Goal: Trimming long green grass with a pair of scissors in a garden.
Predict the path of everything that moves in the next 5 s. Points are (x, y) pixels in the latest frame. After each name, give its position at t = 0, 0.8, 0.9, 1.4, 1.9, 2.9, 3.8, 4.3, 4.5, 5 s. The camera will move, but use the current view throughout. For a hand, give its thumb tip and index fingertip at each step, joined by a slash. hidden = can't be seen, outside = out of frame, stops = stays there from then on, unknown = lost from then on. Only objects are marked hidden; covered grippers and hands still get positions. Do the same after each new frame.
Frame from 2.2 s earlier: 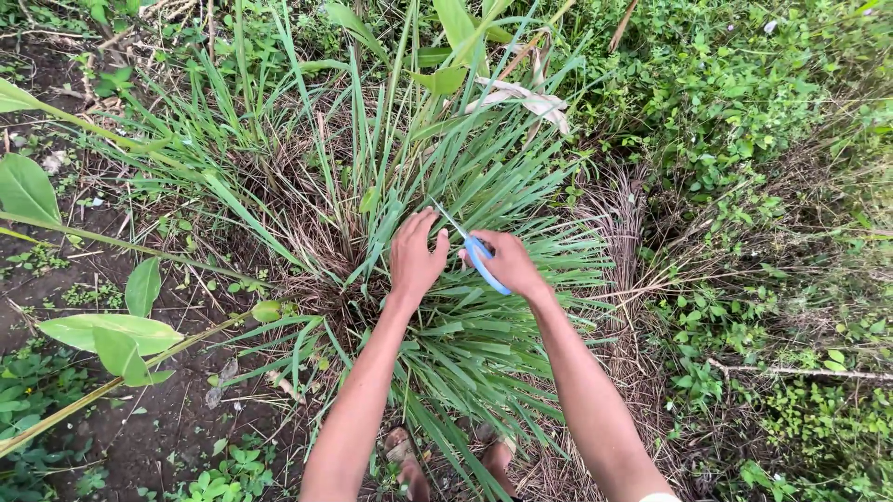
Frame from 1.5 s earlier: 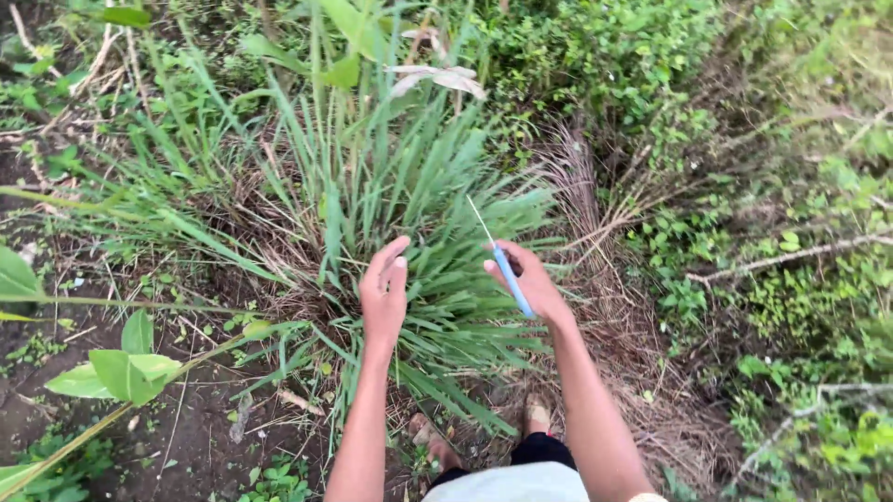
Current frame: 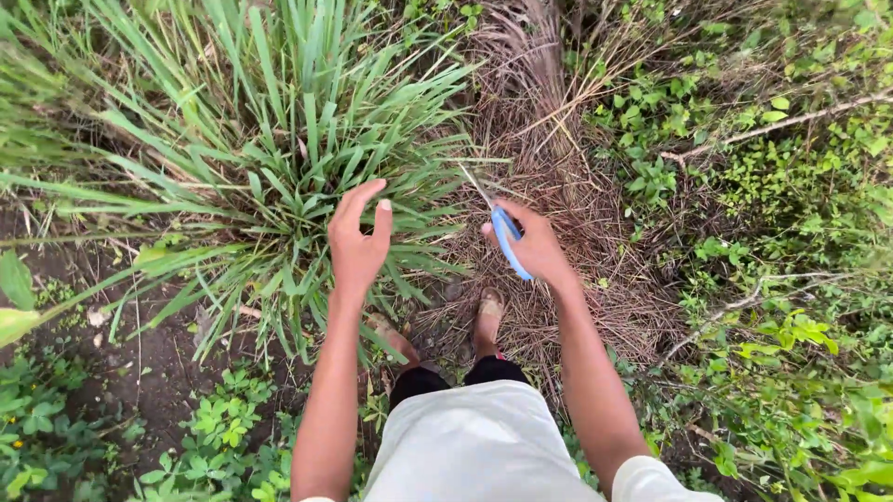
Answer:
blue-handled scissors: (497, 218) (375, 260) (368, 262) (349, 266) (337, 264) (436, 234) (494, 235) (443, 213) (427, 198) (410, 182)
left hand: (383, 205)/(379, 183) (281, 259)/(270, 239) (279, 261)/(268, 242) (283, 260)/(274, 243) (281, 267)/(270, 251) (313, 239)/(313, 213) (364, 214)/(369, 194) (331, 194)/(329, 173) (332, 183)/(329, 162) (343, 168)/(341, 149)
right hand: (482, 231)/(492, 205) (364, 278)/(378, 241) (360, 283)/(374, 246) (339, 283)/(352, 248) (328, 277)/(341, 251) (421, 254)/(422, 223) (477, 252)/(486, 225) (426, 229)/(442, 195) (411, 216)/(428, 185) (395, 191)/(416, 164)

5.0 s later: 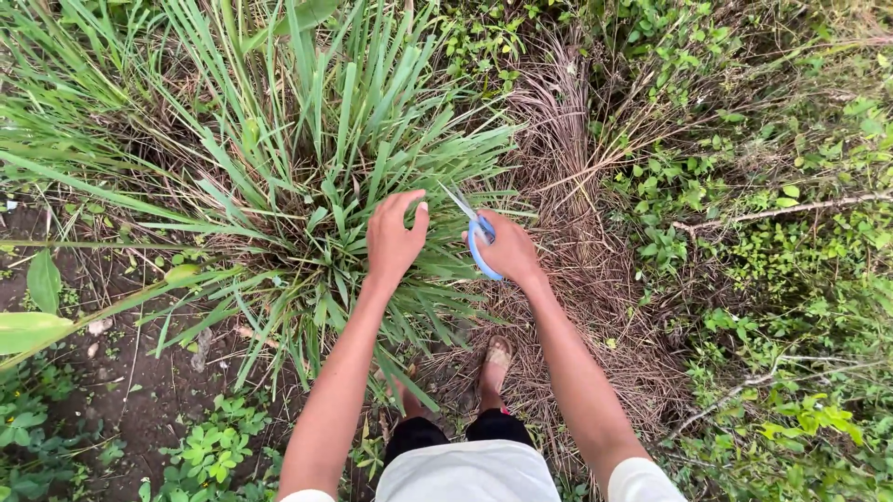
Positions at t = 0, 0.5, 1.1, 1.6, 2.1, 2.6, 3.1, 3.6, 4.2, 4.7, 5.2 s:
blue-handled scissors: (476, 226) (460, 212) (472, 213) (524, 259) (571, 280) (575, 258) (563, 256) (545, 249) (547, 252) (483, 287) (393, 302)
left hand: (422, 209)/(421, 192) (418, 206)/(417, 191) (394, 219)/(395, 202) (397, 260)/(398, 240) (443, 276)/(442, 256) (513, 236)/(512, 220) (518, 229)/(516, 215) (513, 228)/(509, 217) (508, 241)/(508, 225) (390, 337)/(385, 322) (273, 397)/(266, 376)
right hand: (463, 233)/(481, 210) (447, 218)/(462, 200) (457, 225)/(466, 214) (508, 272)/(508, 252) (554, 292)/(556, 269) (561, 267)/(569, 251) (553, 263)/(560, 250) (535, 257)/(543, 243) (538, 262)/(540, 253) (473, 302)/(469, 279) (386, 324)/(381, 297)

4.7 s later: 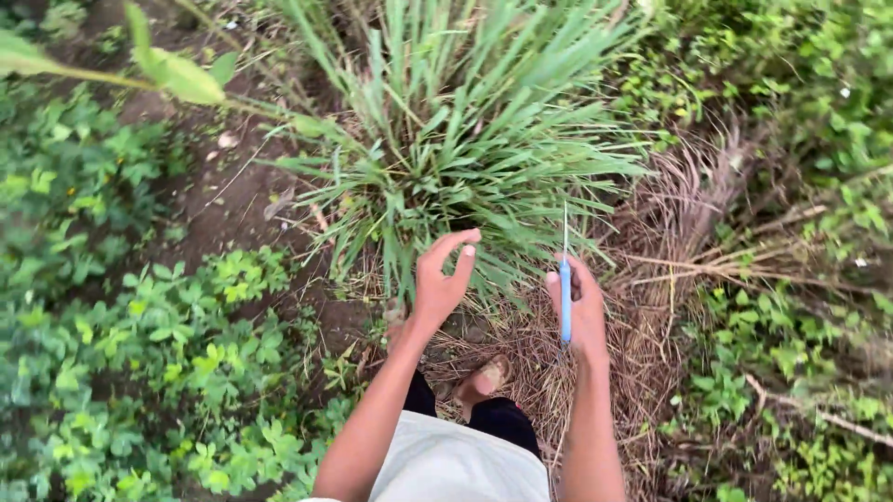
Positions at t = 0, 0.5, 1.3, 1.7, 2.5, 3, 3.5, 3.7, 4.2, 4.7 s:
blue-handled scissors: (565, 271) (489, 225) (406, 162) (400, 156) (411, 157) (469, 185) (495, 204) (483, 209) (468, 206) (465, 200)
left hand: (469, 248)/(474, 233) (357, 223)/(363, 204) (322, 141)/(324, 126) (346, 132)/(350, 117) (363, 132)/(369, 119) (363, 155)/(372, 142) (388, 173)/(394, 157) (395, 175)/(398, 160) (401, 182)/(405, 168) (412, 187)/(416, 173)
right hand: (548, 276)/(556, 257) (473, 237)/(480, 216) (389, 172)/(412, 146) (391, 165)/(413, 146) (395, 160)/(415, 158) (448, 193)/(458, 180) (473, 215)/(488, 198) (464, 219)/(493, 194) (447, 221)/(476, 193) (445, 211)/(474, 188)

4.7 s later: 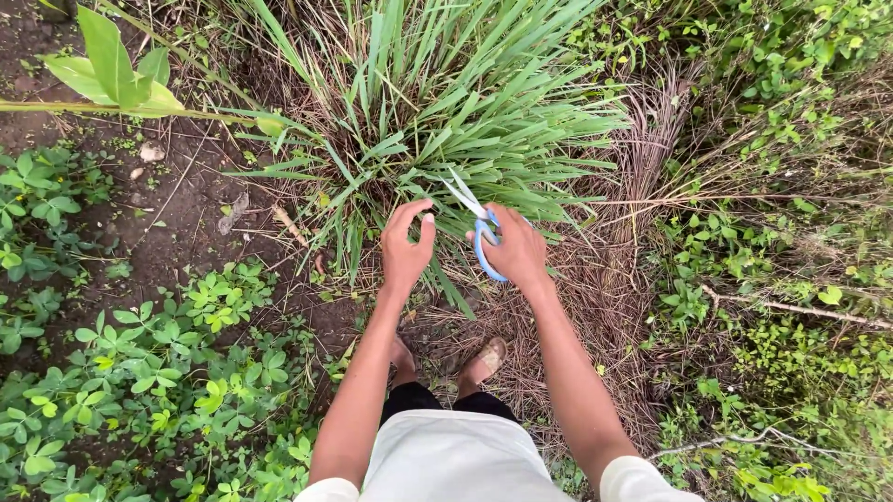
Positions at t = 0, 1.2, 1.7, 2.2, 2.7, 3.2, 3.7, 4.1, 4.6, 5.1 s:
blue-handled scissors: (483, 220) (610, 271) (607, 275) (569, 232) (551, 192) (512, 155) (502, 144) (516, 151) (585, 215) (611, 258)
left hand: (429, 218)/(429, 203) (508, 245)/(516, 229) (494, 255)/(500, 240) (479, 188)/(488, 176) (470, 148)/(476, 131) (454, 125)/(457, 111) (456, 115)/(459, 102) (453, 125)/(458, 111) (491, 171)/(502, 155) (531, 189)/(542, 176)
right hand: (466, 236)/(488, 206) (596, 281)/(593, 263) (594, 282)/(591, 261) (554, 238)/(558, 223) (533, 200)/(558, 179) (496, 163)/(520, 143) (486, 150)/(506, 150) (500, 158)/(514, 152) (564, 216)/(572, 203) (594, 260)/(603, 242)

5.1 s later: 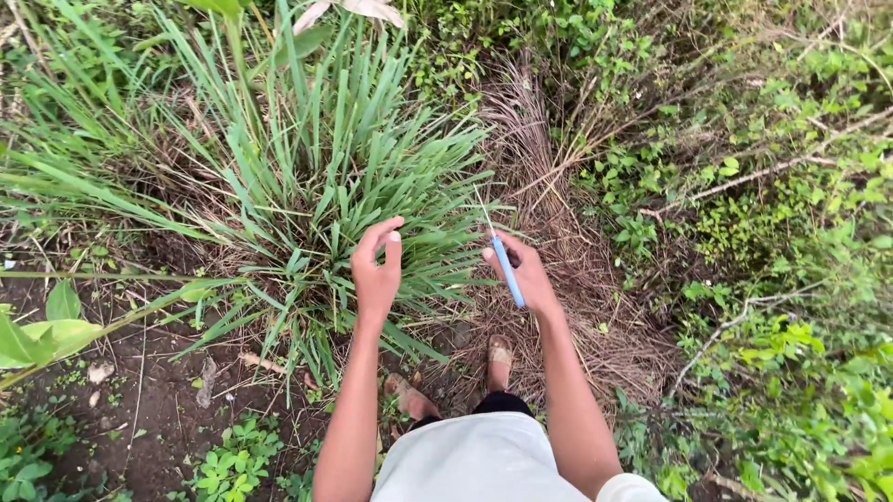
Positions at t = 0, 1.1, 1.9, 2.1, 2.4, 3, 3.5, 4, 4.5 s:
blue-handled scissors: (497, 244) (455, 237) (407, 171) (398, 168) (395, 167) (395, 183) (413, 211) (424, 228) (400, 214)
left hand: (396, 236)/(398, 220) (341, 239)/(342, 224) (347, 183)/(338, 172) (344, 180)/(336, 170) (342, 179)/(337, 169) (338, 202)/(340, 193) (307, 260)/(305, 244) (316, 295)/(314, 280) (289, 285)/(286, 271)
right hand: (484, 254)/(486, 234) (442, 250)/(453, 226) (396, 184)/(406, 161) (389, 179)/(397, 158) (385, 177)/(396, 160) (385, 200)/(387, 182) (405, 229)/(399, 207) (420, 245)/(411, 226) (398, 231)/(392, 210)

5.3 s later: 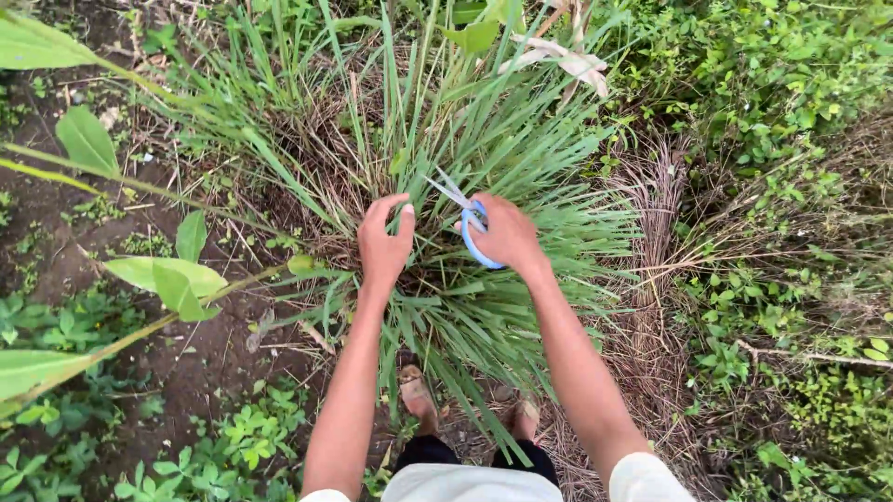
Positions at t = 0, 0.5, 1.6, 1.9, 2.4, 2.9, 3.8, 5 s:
blue-handled scissors: (467, 211) (452, 195) (621, 310) (672, 364) (653, 394) (639, 391) (626, 376) (639, 408)
left hand: (407, 209)/(405, 197) (403, 201)/(404, 190) (521, 299)/(524, 283) (537, 370)/(540, 351) (513, 381)/(520, 365) (563, 358)/(569, 341) (595, 343)/(599, 329) (524, 401)/(528, 385)
right hand: (457, 226)/(474, 210) (437, 206)/(457, 199) (607, 328)/(610, 302) (662, 382)/(653, 348) (641, 407)/(639, 379) (627, 401)/(645, 380) (615, 383)/(621, 371) (623, 423)/(623, 393)

